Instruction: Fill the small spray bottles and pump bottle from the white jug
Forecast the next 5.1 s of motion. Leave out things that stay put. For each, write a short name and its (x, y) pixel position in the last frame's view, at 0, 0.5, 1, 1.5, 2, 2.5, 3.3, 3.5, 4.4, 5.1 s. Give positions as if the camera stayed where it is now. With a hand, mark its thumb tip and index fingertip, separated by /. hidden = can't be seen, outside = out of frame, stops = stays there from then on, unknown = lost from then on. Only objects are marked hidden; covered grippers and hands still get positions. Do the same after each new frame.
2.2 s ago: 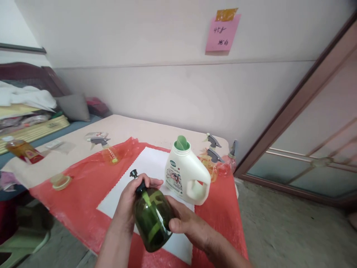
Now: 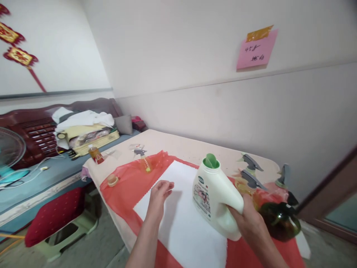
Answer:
white jug with green spout: (216, 199) (218, 199) (216, 196) (216, 193) (214, 196) (214, 196) (214, 196) (214, 196) (214, 196) (212, 192)
clear pale yellow ribbed spray bottle: (146, 165) (149, 166) (166, 180) (190, 201) (186, 213) (180, 211) (184, 226) (188, 218) (176, 205) (176, 205)
grey trigger spray head with tube: (140, 153) (142, 152) (156, 162) (178, 177) (163, 176) (154, 181) (147, 181) (145, 181) (158, 179) (156, 179)
left hand: (168, 180)/(169, 184) (153, 155)/(150, 159) unknown
right hand: (228, 202)/(233, 196) (233, 206)/(237, 205) (232, 204)/(237, 205) (229, 206)/(239, 198) (199, 208)/(185, 210) (194, 221)/(193, 207) (191, 247)/(190, 215) (189, 234)/(193, 209) (204, 215)/(211, 209) (211, 194)/(220, 187)

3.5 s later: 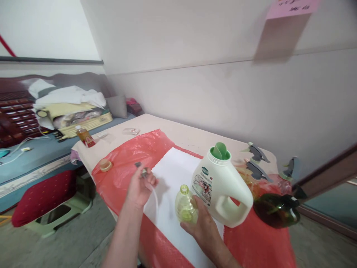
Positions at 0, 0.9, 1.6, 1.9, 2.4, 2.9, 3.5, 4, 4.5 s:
white jug with green spout: (220, 188) (220, 188) (218, 183) (229, 186) (257, 205) (256, 203) (249, 198) (247, 195) (243, 192)
clear pale yellow ribbed spray bottle: (186, 206) (174, 193) stops
grey trigger spray head with tube: (142, 170) (158, 168) (155, 168) (139, 168) (135, 169) (139, 169) (142, 169) stops
left hand: (144, 164)/(147, 172) (170, 169)/(172, 173) (169, 170)/(171, 172) (156, 164)/(159, 166) (152, 164)/(155, 166) (158, 166)/(158, 168) (163, 167)/(162, 170) (167, 169)/(167, 172) (165, 169)/(166, 171)
right hand: (186, 222)/(191, 197) (206, 206)/(213, 199) (216, 185)/(223, 177) (211, 190)/(251, 164) (228, 198)/(231, 169) (226, 195)/(221, 170) (225, 195)/(215, 171) (226, 193)/(213, 169) (229, 193)/(209, 169)

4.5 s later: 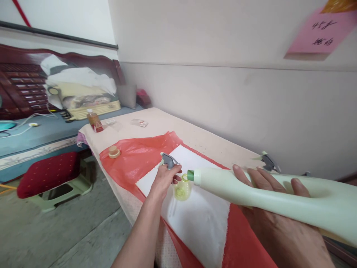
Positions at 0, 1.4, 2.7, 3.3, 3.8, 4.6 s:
white jug with green spout: (276, 197) (274, 190) (274, 188) (273, 187) (265, 183) (249, 176)
grey trigger spray head with tube: (168, 160) (161, 155) stops
left hand: (181, 164)/(180, 167) (169, 155)/(170, 160) stops
right hand: (250, 197)/(235, 170) (257, 195)/(234, 167) (262, 195)/(235, 166) (265, 193)/(233, 164) (257, 191)/(228, 164) (246, 186)/(216, 163)

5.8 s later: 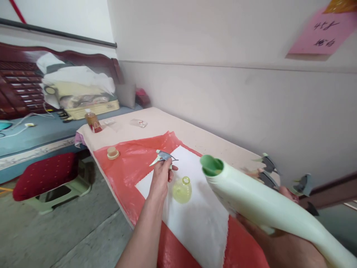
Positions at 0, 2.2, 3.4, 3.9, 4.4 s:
clear pale yellow ribbed spray bottle: (182, 191) (181, 189) (225, 211) (219, 206) (218, 211)
grey trigger spray head with tube: (164, 156) (160, 156) (183, 169) (180, 167) (181, 167)
left hand: (172, 157)/(173, 163) (168, 158)/(171, 154) (194, 170)/(195, 173) (191, 169)/(191, 171) (192, 169)/(191, 171)

